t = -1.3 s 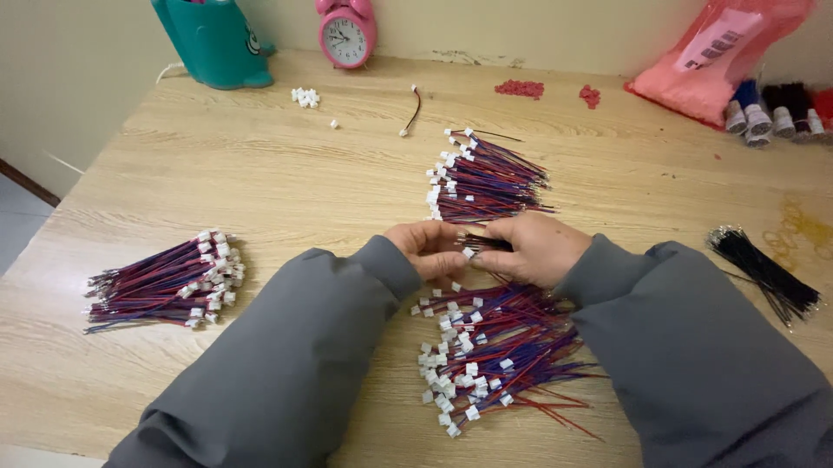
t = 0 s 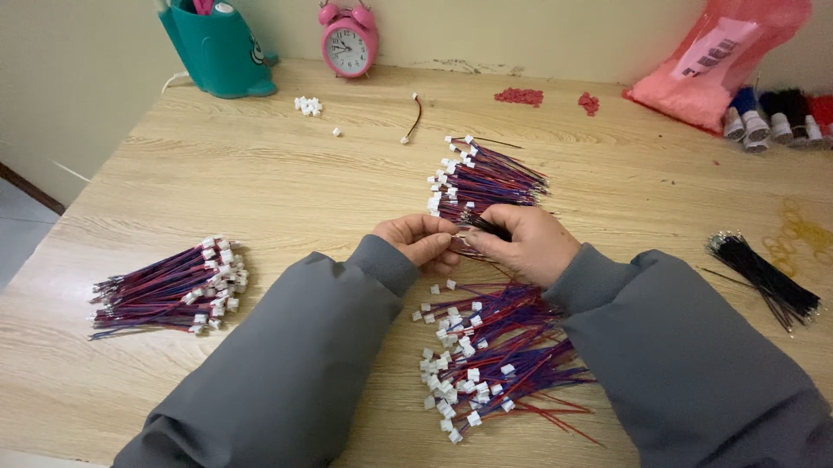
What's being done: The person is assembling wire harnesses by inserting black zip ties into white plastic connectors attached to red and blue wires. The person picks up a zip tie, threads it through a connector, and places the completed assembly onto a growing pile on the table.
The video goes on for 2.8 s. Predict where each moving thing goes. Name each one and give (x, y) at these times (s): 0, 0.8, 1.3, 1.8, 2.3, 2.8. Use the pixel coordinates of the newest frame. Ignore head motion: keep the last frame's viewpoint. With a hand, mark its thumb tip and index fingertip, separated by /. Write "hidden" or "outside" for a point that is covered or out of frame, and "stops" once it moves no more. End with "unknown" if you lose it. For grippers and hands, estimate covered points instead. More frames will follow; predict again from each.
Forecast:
bundle of black wires: (489, 227) (492, 225) (488, 228) (480, 232) (484, 219) (485, 208)
white connector with red and blue wires: (474, 251) (472, 250) (470, 246) (467, 247) (468, 244) (459, 227)
left hand: (449, 239)/(453, 232) (448, 237)/(455, 230) (449, 236)/(455, 231) (452, 241)/(455, 234) (455, 262)/(456, 238) (452, 270)/(458, 261)
right hand: (474, 237)/(475, 238) (476, 240)/(476, 235) (472, 239)/(476, 233) (467, 241)/(469, 240) (475, 220)/(478, 233) (478, 219)/(482, 231)

